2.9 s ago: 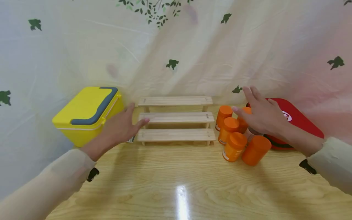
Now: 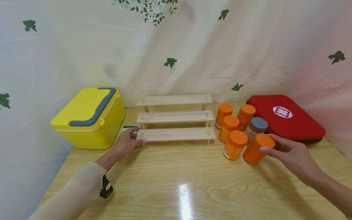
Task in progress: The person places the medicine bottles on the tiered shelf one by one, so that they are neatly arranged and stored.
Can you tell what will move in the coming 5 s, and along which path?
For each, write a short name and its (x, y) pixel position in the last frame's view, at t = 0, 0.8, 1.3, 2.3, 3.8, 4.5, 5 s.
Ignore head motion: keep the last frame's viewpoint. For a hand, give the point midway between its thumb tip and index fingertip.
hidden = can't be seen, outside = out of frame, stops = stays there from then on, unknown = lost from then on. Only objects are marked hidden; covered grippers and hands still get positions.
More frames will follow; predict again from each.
tall plain orange bottle: (258, 149) (260, 114) (226, 100) (174, 86) (158, 90) stops
right hand: (266, 141) (269, 107) (229, 92) (173, 77) (155, 81) (156, 80) (181, 71)

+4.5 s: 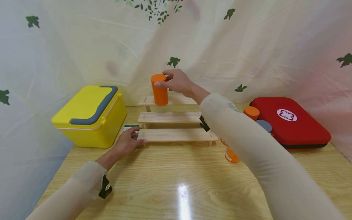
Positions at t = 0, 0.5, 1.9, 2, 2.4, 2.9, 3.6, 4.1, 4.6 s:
orange bottle with white print: (231, 156) (231, 156) (231, 156) (231, 156) (231, 156) (243, 148) (243, 148) (244, 147) (242, 140)
right hand: (159, 79) (185, 70) (255, 134) (254, 134) (247, 137) (241, 139) (240, 139) (241, 138) (241, 130)

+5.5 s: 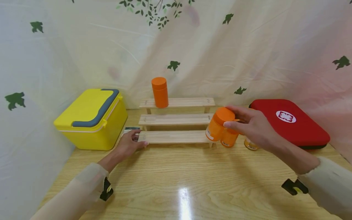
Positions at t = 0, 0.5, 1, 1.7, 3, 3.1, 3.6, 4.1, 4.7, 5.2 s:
orange bottle with white print: (219, 124) (214, 119) (208, 116) (199, 105) (184, 92) stops
right hand: (224, 115) (218, 111) (212, 107) (201, 95) (183, 81) (183, 81) (190, 78) (208, 89) (245, 106) (264, 115)

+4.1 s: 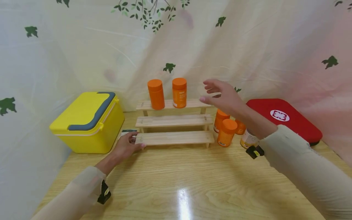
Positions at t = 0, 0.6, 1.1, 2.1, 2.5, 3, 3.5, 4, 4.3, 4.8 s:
gray-capped medicine bottle: (250, 139) (250, 139) (250, 139) (252, 136) (253, 136) (252, 135) (252, 135) (253, 135) (256, 126) (251, 106)
right hand: (202, 90) (239, 106) (258, 114) (258, 126) (256, 127) (255, 127) (255, 127) (257, 126) (262, 118) (256, 98)

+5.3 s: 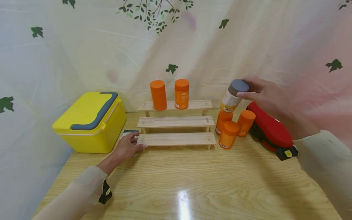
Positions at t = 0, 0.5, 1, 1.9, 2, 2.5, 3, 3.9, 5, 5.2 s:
gray-capped medicine bottle: (234, 96) (213, 93) (204, 93) stops
right hand: (237, 86) (216, 83) (205, 84) (203, 85) (203, 85) (215, 85) (239, 102) (238, 123) (230, 126) (230, 126)

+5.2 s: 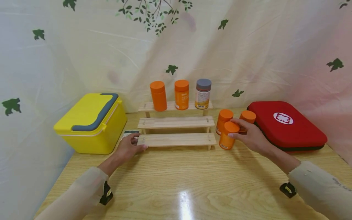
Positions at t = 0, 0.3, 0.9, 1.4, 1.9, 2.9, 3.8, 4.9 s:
small orange medicine bottle: (229, 135) (230, 137) (231, 126) (212, 121) (186, 116) (163, 115) stops
right hand: (230, 127) (231, 128) (233, 118) (213, 111) (186, 107) (161, 106) (158, 106) (169, 108)

